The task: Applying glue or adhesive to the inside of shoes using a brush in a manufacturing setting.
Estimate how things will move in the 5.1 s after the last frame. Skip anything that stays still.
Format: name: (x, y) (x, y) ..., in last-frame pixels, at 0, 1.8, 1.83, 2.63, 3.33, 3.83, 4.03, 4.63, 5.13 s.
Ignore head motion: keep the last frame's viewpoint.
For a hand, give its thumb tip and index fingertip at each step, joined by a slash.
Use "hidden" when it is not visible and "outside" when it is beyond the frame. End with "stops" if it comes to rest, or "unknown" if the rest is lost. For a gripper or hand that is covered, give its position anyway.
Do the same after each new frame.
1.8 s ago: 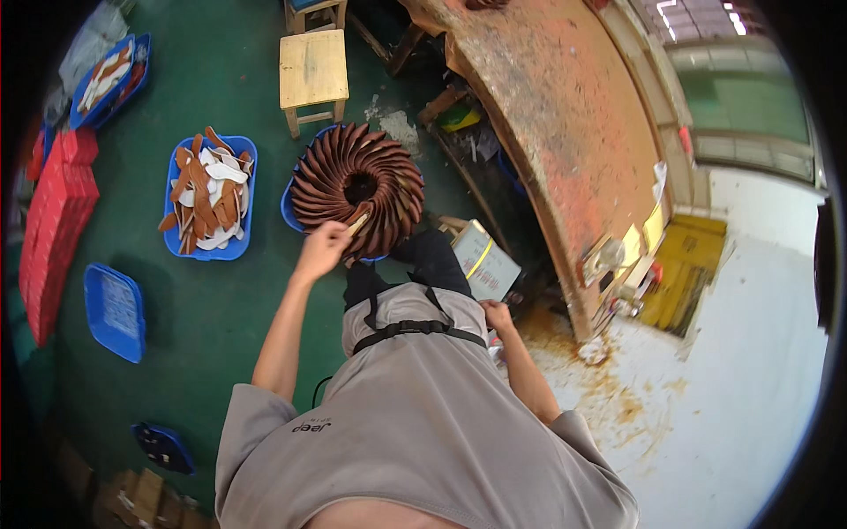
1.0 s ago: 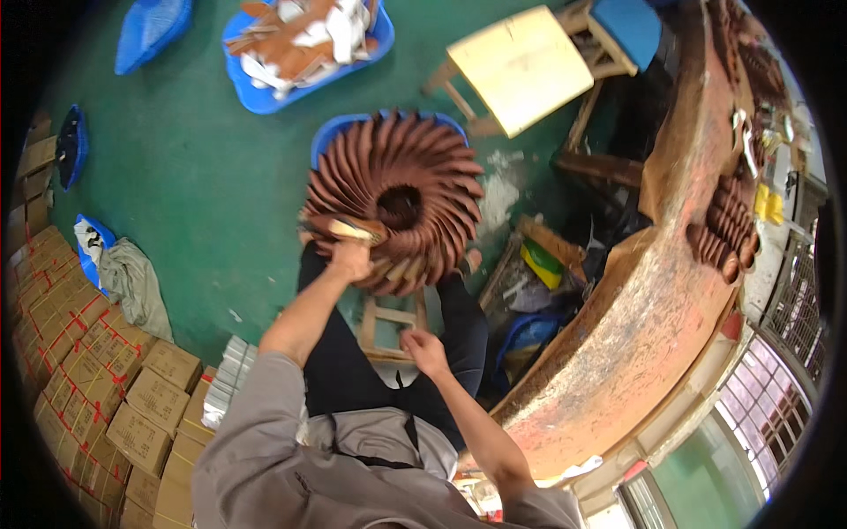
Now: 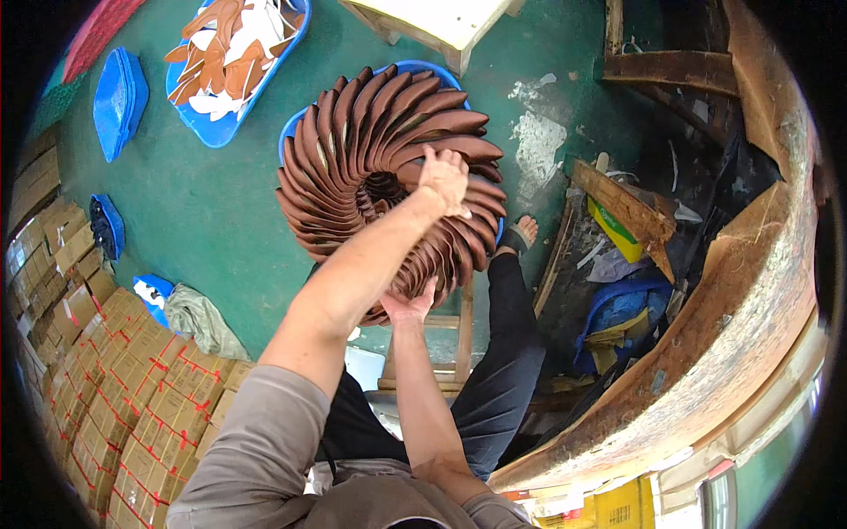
curved stack of nested brown shoes: hidden hidden hidden hidden (332, 171) (332, 171) (333, 173) (366, 129) (369, 197)
bunch of nested brown shoes: (443, 251) (467, 288) (472, 293) (697, 455) (692, 430) stops
left hand: (471, 209)/(461, 166) (509, 233)/(506, 217) (507, 239)/(503, 223) (705, 424)/(718, 406) (438, 279)/(426, 265) (331, 264)/(326, 267) (320, 243)/(312, 242) (333, 166)/(304, 167) (304, 216)/(261, 174)
right hand: (437, 270)/(406, 262) (467, 306)/(448, 307) (461, 308)/(441, 305) (695, 447)/(701, 435) (541, 385)/(556, 362) (430, 151)/(436, 145) (430, 130)/(439, 127) (401, 122)/(413, 118) (371, 291)/(387, 269)

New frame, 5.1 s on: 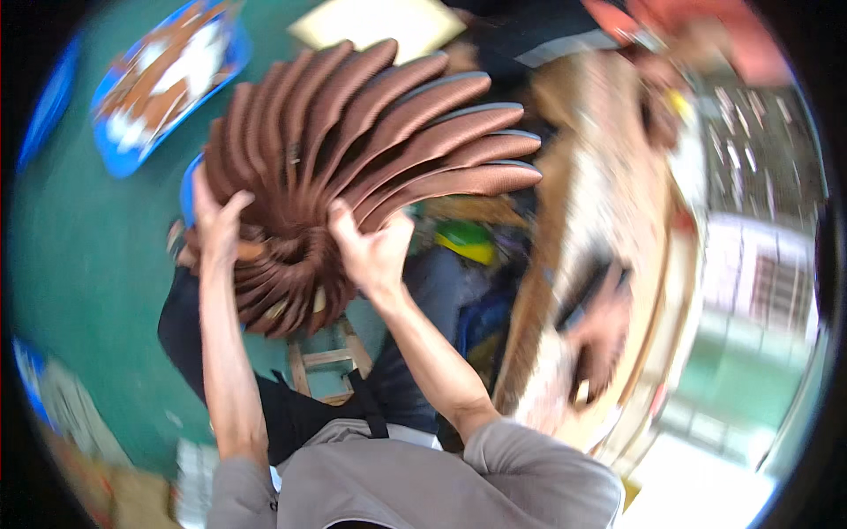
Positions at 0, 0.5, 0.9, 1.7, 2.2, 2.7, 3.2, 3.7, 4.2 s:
curved stack of nested brown shoes: (347, 139) (627, 349) (612, 341) (605, 333) stops
left hand: (248, 191)/(218, 150) (629, 333)/(643, 295) (579, 347)/(609, 320) (566, 331)/(599, 310) (566, 309)/(604, 290) (520, 307)/(559, 290) (396, 316)/(382, 310) (429, 321)/(415, 318) (448, 295)/(441, 290)
right hand: (341, 201)/(350, 190) (618, 379)/(615, 372) (602, 367)/(599, 360) (488, 431)/(518, 427) (478, 427)/(512, 428) (478, 418)/(510, 419) (423, 464)/(423, 467) (338, 444)/(322, 439) (378, 438)/(368, 433)

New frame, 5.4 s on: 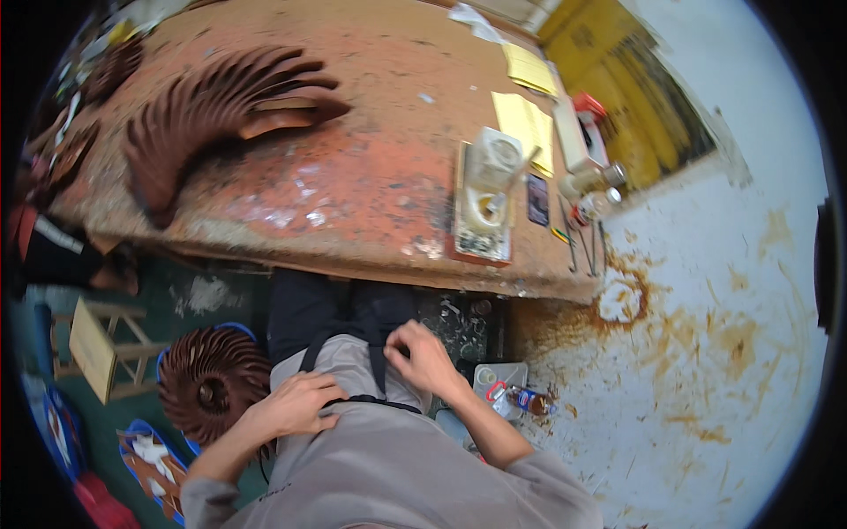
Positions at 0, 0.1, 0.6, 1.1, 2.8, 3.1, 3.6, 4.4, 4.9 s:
wooden-handled glue brush: (513, 177) (513, 177) (513, 177) (513, 177) (513, 177) (504, 196) (507, 215) (513, 219) (624, 187)
brown pointed flat shoe: hidden hidden (284, 115) (321, 113) (368, 189) (376, 187) (374, 197) (372, 191) (366, 190)
left hand: (339, 417)/(345, 400) (342, 416)/(348, 401) (359, 393)/(355, 385) (270, 229)/(270, 207) (364, 259)/(354, 227) (369, 257)/(362, 226) (367, 269)/(353, 247) (370, 269)/(343, 214) (369, 265)/(337, 211)
right hand: (391, 353)/(396, 344) (382, 397)/(383, 388) (357, 301)/(358, 294) (294, 101)/(287, 126) (516, 192)/(530, 166) (500, 184)/(505, 190) (503, 215)/(505, 210) (511, 219)/(514, 215) (660, 189)/(635, 193)

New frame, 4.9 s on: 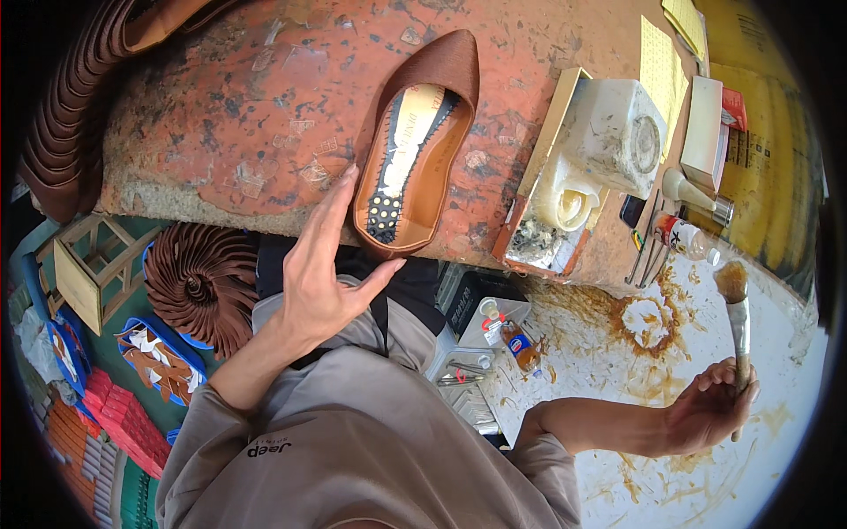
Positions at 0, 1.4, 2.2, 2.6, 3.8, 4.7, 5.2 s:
wooden-handled glue brush: (738, 337) (451, 222) (494, 161) (671, 223) (615, 259) (613, 293) (703, 327)
brown pointed flat shoe: (414, 145) (423, 144) (419, 139) (442, 137) hidden hidden hidden
brown pointed flat shoe: hidden hidden hidden hidden (400, 119) (444, 170) (443, 172)
brown pointed flat shoe: hidden hidden hidden hidden (326, 33) (276, 86) (276, 86)
left hand: (394, 258)/(351, 173) (395, 267)/(353, 173) (398, 262)/(340, 166) (407, 261)/(384, 234) (303, 101)/(317, 71) (413, 280)/(375, 191) (408, 283)/(385, 200)
right hand: (752, 391)/(739, 366) (455, 223)/(456, 204) (478, 155)/(484, 150) (700, 269)/(686, 241) (616, 253)/(619, 248) (607, 278)/(614, 273) (729, 365)/(725, 336)

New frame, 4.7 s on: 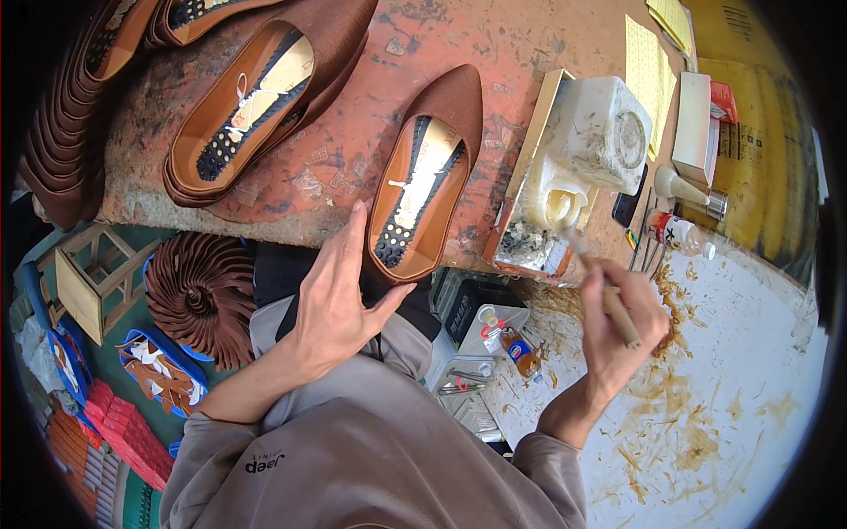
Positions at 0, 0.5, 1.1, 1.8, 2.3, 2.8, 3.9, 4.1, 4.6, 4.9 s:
wooden-handled glue brush: (602, 288) (698, 316) (459, 273) (457, 249) (485, 259) (489, 224) (598, 271) (593, 253) (624, 282) (617, 283)
brown pointed flat shoe: (423, 175) (423, 177) (425, 175) (430, 173) (425, 174) (421, 171) (473, 171) stops
brown pointed flat shoe: hidden hidden hidden hidden hidden hidden (337, 150) (337, 150) (337, 150) (403, 160)
brown pointed flat shoe: (262, 98) (262, 98) (262, 98) (262, 98) (262, 98) (262, 98) (233, 141) (290, 149) (316, 150) (317, 147)
left hand: (401, 285)/(358, 199) (396, 289)/(368, 207) (396, 294)/(376, 210) (396, 296)/(377, 213) (397, 295)/(374, 212) (392, 294)/(365, 208) (202, 160)/(200, 141) (262, 171)/(262, 149) (368, 299)/(365, 220) (366, 285)/(362, 218)
right hand: (595, 273)/(601, 267) (727, 352)/(721, 323) (448, 273)/(445, 250) (448, 247)/(456, 223) (477, 248)/(484, 237) (476, 206)/(472, 209) (591, 255)/(595, 244) (589, 243)/(592, 233) (625, 263)/(624, 260) (602, 267)/(607, 263)

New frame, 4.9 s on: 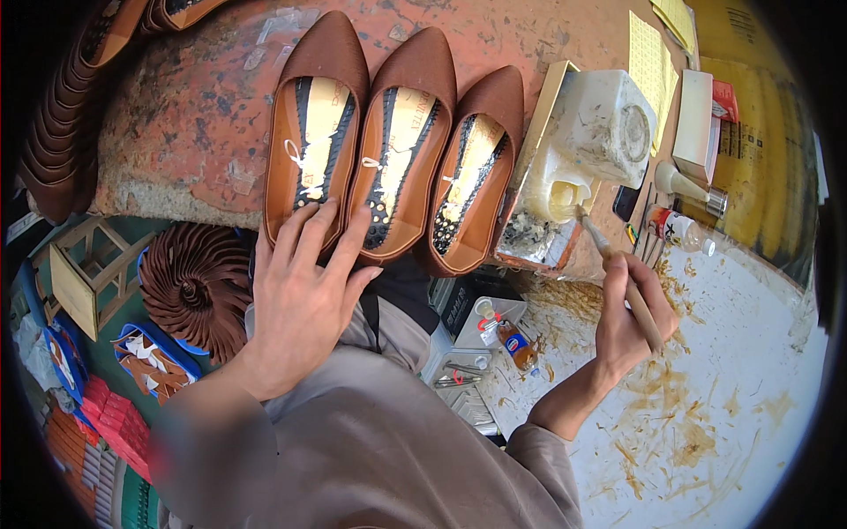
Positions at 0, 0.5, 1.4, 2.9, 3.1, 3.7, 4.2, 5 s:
wooden-handled glue brush: (619, 275) (731, 315) (449, 220) (459, 232) (521, 274) (614, 267) (605, 280) (374, 242)
brown pointed flat shoe: (315, 135) (311, 133) (319, 133) (321, 156) (311, 161) (335, 139) (330, 144) (330, 137)
left hand: (365, 276)/(361, 207) (373, 279)/(337, 186) (380, 282)/(352, 189) (305, 84)/(355, 26) (322, 76)/(366, 46) (329, 225)/(322, 136) (332, 264)/(280, 171) (346, 273)/(281, 164)
right hand: (605, 259)/(610, 255) (752, 348)/(734, 326) (432, 243)/(424, 219) (449, 230)/(452, 217) (520, 287)/(535, 280) (594, 247)/(601, 242) (593, 261)/(600, 256) (357, 254)/(347, 230)

